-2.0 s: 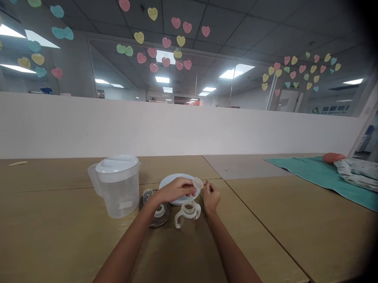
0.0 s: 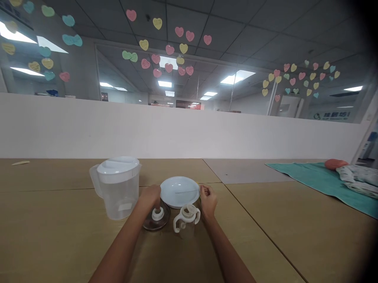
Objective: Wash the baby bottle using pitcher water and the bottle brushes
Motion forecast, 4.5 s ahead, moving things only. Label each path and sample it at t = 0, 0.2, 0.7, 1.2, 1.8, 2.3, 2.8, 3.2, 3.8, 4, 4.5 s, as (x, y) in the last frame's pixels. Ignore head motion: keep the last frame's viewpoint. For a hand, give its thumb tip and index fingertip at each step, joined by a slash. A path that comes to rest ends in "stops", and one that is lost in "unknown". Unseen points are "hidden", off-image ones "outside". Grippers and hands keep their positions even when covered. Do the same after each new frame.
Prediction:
white bottle collar with nipple: (158, 214) (157, 213) (187, 183) (204, 185) (196, 193) (187, 211) (188, 212) (188, 209) (187, 212) stops
left hand: (161, 209)/(163, 201) (157, 212)/(159, 207) (182, 182)/(182, 181) (199, 182)/(199, 186) (186, 217)/(188, 183) (181, 225)/(185, 209) (184, 225)/(185, 211) (182, 224)/(185, 209) (179, 227)/(183, 210) (179, 228)/(183, 211) (177, 227)/(177, 216)
right hand: (202, 186)/(201, 187) (200, 187)/(200, 189) (193, 184)/(192, 178) (208, 179)/(201, 177) (191, 193)/(199, 186) (189, 210)/(188, 203) (196, 207)/(191, 206) (188, 224)/(184, 218) (183, 213)/(185, 201) (186, 213)/(184, 204) (181, 212)/(187, 205)

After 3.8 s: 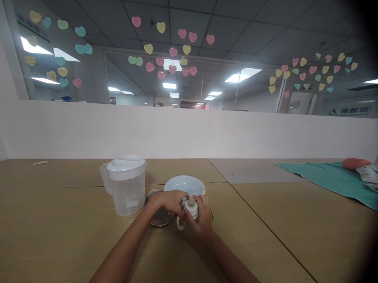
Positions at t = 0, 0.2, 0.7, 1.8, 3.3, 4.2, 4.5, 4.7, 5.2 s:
baby bottle with white handles: (188, 221) (188, 219) (188, 220) (189, 215) stops
clear dome bottle cap: (153, 194) (153, 194) (153, 194) hidden (189, 193) (193, 197) (193, 198) (193, 188) (182, 189)
left hand: (184, 222)/(188, 207) (184, 224)/(188, 208) (182, 223)/(182, 212) (157, 197)/(160, 186) (193, 203)/(193, 190) (193, 205)/(202, 186) (193, 203)/(202, 190) (195, 191)/(198, 181) (184, 193)/(183, 189)

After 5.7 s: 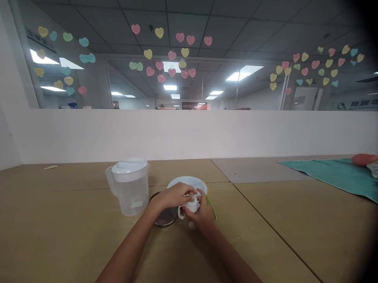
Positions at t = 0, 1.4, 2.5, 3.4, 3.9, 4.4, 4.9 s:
white bottle collar with nipple: (193, 203) (184, 180) (206, 197) (208, 191) (205, 190) (202, 194) (201, 194)
clear straw with round disc: hidden hidden hidden (202, 186) (185, 188) hidden hidden
left hand: (194, 198)/(199, 195) (181, 174)/(186, 174) (205, 190)/(208, 189) (202, 179)/(203, 181) (184, 191)/(185, 191) (199, 203)/(201, 196) (189, 172)/(185, 167)
right hand: (186, 206)/(196, 190) (186, 207)/(192, 194) (200, 202)/(209, 191) (204, 196)/(212, 186) (203, 191)/(208, 185) (200, 196)/(203, 190) (199, 196)/(203, 190)

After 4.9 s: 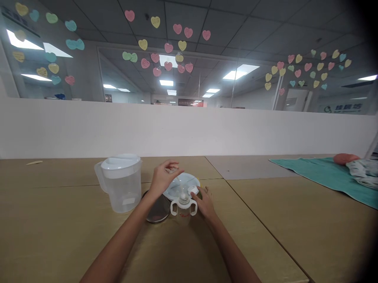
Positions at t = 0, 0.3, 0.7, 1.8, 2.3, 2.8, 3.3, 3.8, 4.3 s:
white bottle collar with nipple: (194, 191) (194, 191) (194, 192) (183, 193) stops
clear straw with round disc: hidden hidden hidden (160, 197) (160, 197) (169, 189) (176, 182) hidden hidden
left hand: (183, 169)/(178, 164) (178, 172)/(174, 165) (177, 185)/(177, 181) (100, 163)/(98, 165) (157, 161)/(159, 161) (165, 187)/(171, 180) (176, 180)/(179, 177) (92, 152)/(90, 147) (105, 160)/(107, 158)
right hand: (192, 192)/(196, 187) (192, 192)/(196, 187) (192, 192)/(195, 187) (189, 195)/(190, 203) stops

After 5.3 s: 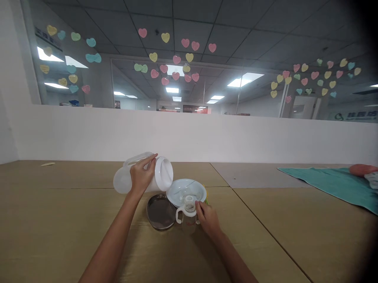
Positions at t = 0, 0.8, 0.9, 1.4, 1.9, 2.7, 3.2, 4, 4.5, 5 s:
clear plastic pitcher with white lid: (145, 173) (149, 174) (150, 175) (153, 174) (168, 184) (163, 180) (142, 183) (133, 188) stops
left hand: (154, 160)/(157, 155) (162, 164)/(165, 159) (163, 164)/(166, 159) (158, 161)/(160, 156) (168, 161)/(169, 158) (169, 162)/(170, 159) (130, 158)/(127, 154) (113, 166)/(111, 164) (112, 171)/(105, 162) (191, 181)/(195, 181)
right hand: (196, 202)/(196, 212) (196, 202)/(195, 212) (196, 202)/(196, 212) (197, 202)/(196, 212) (197, 202)/(197, 213) (196, 202)/(196, 212) (196, 202)/(196, 212) (196, 202)/(196, 212) (196, 201)/(195, 211) (211, 200)/(208, 202)

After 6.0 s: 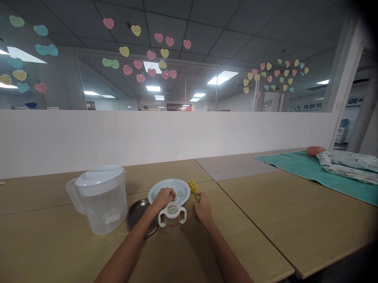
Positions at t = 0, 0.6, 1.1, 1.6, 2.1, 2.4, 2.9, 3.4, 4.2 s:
clear dome bottle cap: hidden hidden hidden hidden hidden hidden hidden (170, 196) (170, 179)
clear straw with round disc: hidden (175, 194) (161, 176) (163, 174) (160, 170) (158, 169) (144, 203) (144, 204) hidden
yellow sponge brush with green handle: (196, 194) (197, 191) (178, 188) (180, 186) (181, 187) (176, 194) (187, 191) (188, 195) (186, 190)
left hand: (172, 199)/(176, 198) (173, 194)/(174, 195) (165, 178)/(168, 179) (165, 177)/(168, 179) (157, 171)/(159, 170) (156, 174)/(157, 170) (148, 201)/(146, 201) (172, 198)/(175, 197) (169, 176)/(168, 173)
right hand: (200, 204)/(197, 195) (201, 201)/(199, 192) (191, 202)/(186, 195) (192, 200)/(189, 195) (193, 201)/(190, 196) (192, 204)/(187, 201) (198, 198)/(192, 193) (198, 199)/(194, 198) (202, 196)/(197, 195)

